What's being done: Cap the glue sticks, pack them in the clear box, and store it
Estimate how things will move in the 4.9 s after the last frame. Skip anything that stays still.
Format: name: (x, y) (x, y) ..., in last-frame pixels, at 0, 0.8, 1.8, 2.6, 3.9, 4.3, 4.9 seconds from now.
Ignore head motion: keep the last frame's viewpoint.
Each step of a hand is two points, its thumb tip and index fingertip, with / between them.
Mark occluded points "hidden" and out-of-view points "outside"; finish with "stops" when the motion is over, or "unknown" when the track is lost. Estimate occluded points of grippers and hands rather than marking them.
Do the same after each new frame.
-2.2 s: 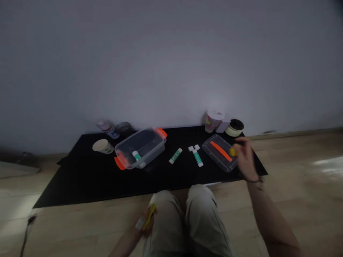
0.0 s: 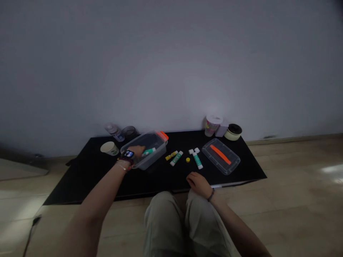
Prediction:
green and white glue stick: (148, 152) (177, 185) (169, 207) (160, 193) (182, 147) stops
white glue stick cap: hidden (179, 175) (229, 147) hidden (169, 159) stops
left hand: (145, 153)/(143, 151) (180, 182)/(180, 173) (169, 204)/(174, 210) (164, 191)/(164, 191) unknown
right hand: (188, 180)/(186, 182) (183, 179)/(182, 175) (224, 141)/(220, 140) (165, 165)/(166, 162) (185, 157)/(185, 151) (214, 190)/(214, 193) (199, 210)/(208, 216)

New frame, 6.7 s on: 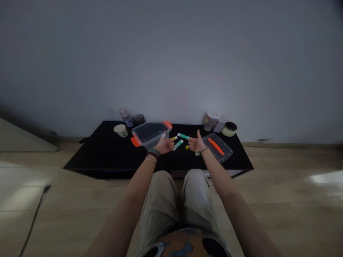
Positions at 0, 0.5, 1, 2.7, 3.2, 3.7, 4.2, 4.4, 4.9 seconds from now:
white glue stick cap: (171, 144) (171, 144) (171, 144) hidden hidden (181, 149) (180, 153) (181, 154) (181, 151)
green and white glue stick: (178, 144) (178, 144) (179, 144) (158, 148) (171, 149) (176, 153) (176, 156) (177, 157) (179, 157)
left hand: (168, 131)/(167, 142) (169, 151)/(164, 159) (171, 154)/(169, 159) (157, 146)/(157, 148) (173, 148)/(172, 147) (178, 154)/(178, 153) (180, 156)/(180, 156) (181, 159)/(180, 156) (181, 154)/(182, 159)
right hand: (195, 130)/(193, 141) (176, 159)/(176, 156) (174, 150)/(176, 147) (159, 149)/(159, 149) unknown

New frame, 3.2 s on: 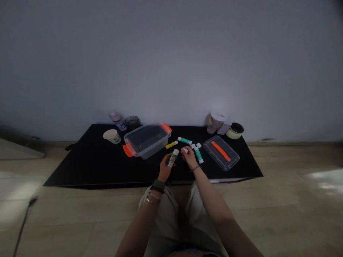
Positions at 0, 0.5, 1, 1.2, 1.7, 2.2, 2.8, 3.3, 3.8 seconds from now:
green and white glue stick: (173, 159) (178, 163) (178, 166) (179, 167) (182, 168) (181, 163) stops
left hand: (174, 157)/(173, 155) (181, 163)/(180, 161) (182, 166)/(182, 164) (184, 169)/(183, 164) (184, 165)/(184, 168) (182, 161)/(182, 165) (182, 158)/(183, 161) (185, 160)/(184, 163) (183, 160)/(183, 162)

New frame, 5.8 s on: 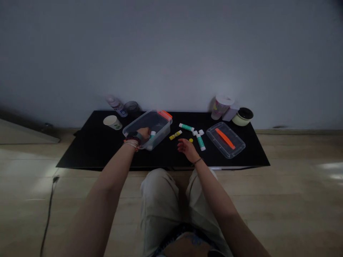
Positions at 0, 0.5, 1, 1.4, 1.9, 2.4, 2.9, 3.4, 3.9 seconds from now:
yellow glue stick: (176, 135) (178, 140) (179, 145) (180, 146) (184, 143) (181, 144) (180, 146) (181, 148) (182, 149)
yellow glue stick cap: (191, 141) (191, 141) (191, 141) (191, 140) (192, 139) (192, 138) (186, 140) (185, 145) (185, 147)
white glue stick cap: (153, 133) (149, 135) (144, 136) (140, 138) stops
left hand: (148, 138)/(149, 134) (152, 139)/(153, 138) (151, 143)/(148, 141) (167, 132)/(171, 126) (183, 149)/(182, 142) (183, 146)/(182, 145) (183, 145)/(181, 150) (184, 149)/(184, 150) (184, 151)/(185, 147)
right hand: (182, 139)/(179, 141) (182, 139)/(179, 141) (181, 140)/(179, 142) (183, 139)/(183, 141) (192, 145)/(189, 137) (193, 137)/(194, 137) (186, 139)/(189, 141) (185, 140)/(188, 147) (186, 142)/(186, 148)

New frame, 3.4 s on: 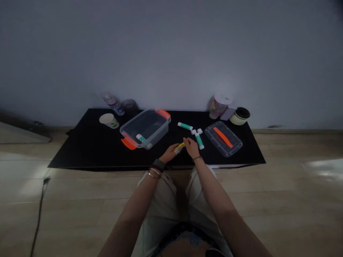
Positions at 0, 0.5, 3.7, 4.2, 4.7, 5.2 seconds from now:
yellow glue stick: (181, 146) (182, 148) hidden (162, 126) stops
yellow glue stick cap: (184, 143) (184, 145) hidden (158, 123) stops
green and white glue stick: (199, 141) (199, 141) (199, 141) (199, 140) (199, 140) (179, 142)
right hand: (184, 139)/(187, 146) (185, 141)/(185, 147) (180, 139)/(178, 143) (191, 139)/(192, 136) (199, 143)/(200, 141) (181, 144)/(181, 140)

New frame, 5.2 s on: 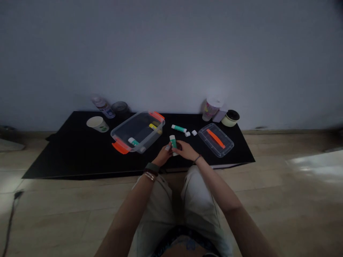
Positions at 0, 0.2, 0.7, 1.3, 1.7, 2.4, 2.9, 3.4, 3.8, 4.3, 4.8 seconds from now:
green and white glue stick: (174, 144) (169, 144) (169, 145) (170, 148) (171, 150) (170, 150) (170, 152) (168, 152) (170, 149) (171, 151) (144, 125)
white glue stick cap: (195, 133) (195, 133) (195, 132) (175, 136) (175, 142) (172, 144) (173, 146) (172, 143) (172, 143) (172, 143) (142, 117)
left hand: (172, 142)/(175, 145) (168, 140)/(170, 143) (170, 140)/(172, 144) (171, 143)/(176, 146) (174, 146)/(173, 151) (174, 149)/(173, 150) (172, 147)/(174, 153) (170, 145)/(174, 152) (174, 148)/(172, 150) (174, 149)/(173, 151) (147, 124)/(140, 113)
right hand: (175, 147)/(175, 142) (185, 133)/(184, 131) (194, 133)/(194, 130) (175, 138)/(175, 134) (177, 140)/(176, 141) (173, 142)/(175, 144) (174, 141)/(173, 144) (173, 141)/(173, 143) (172, 142)/(173, 143) (173, 140)/(174, 142) (180, 134)/(173, 140)

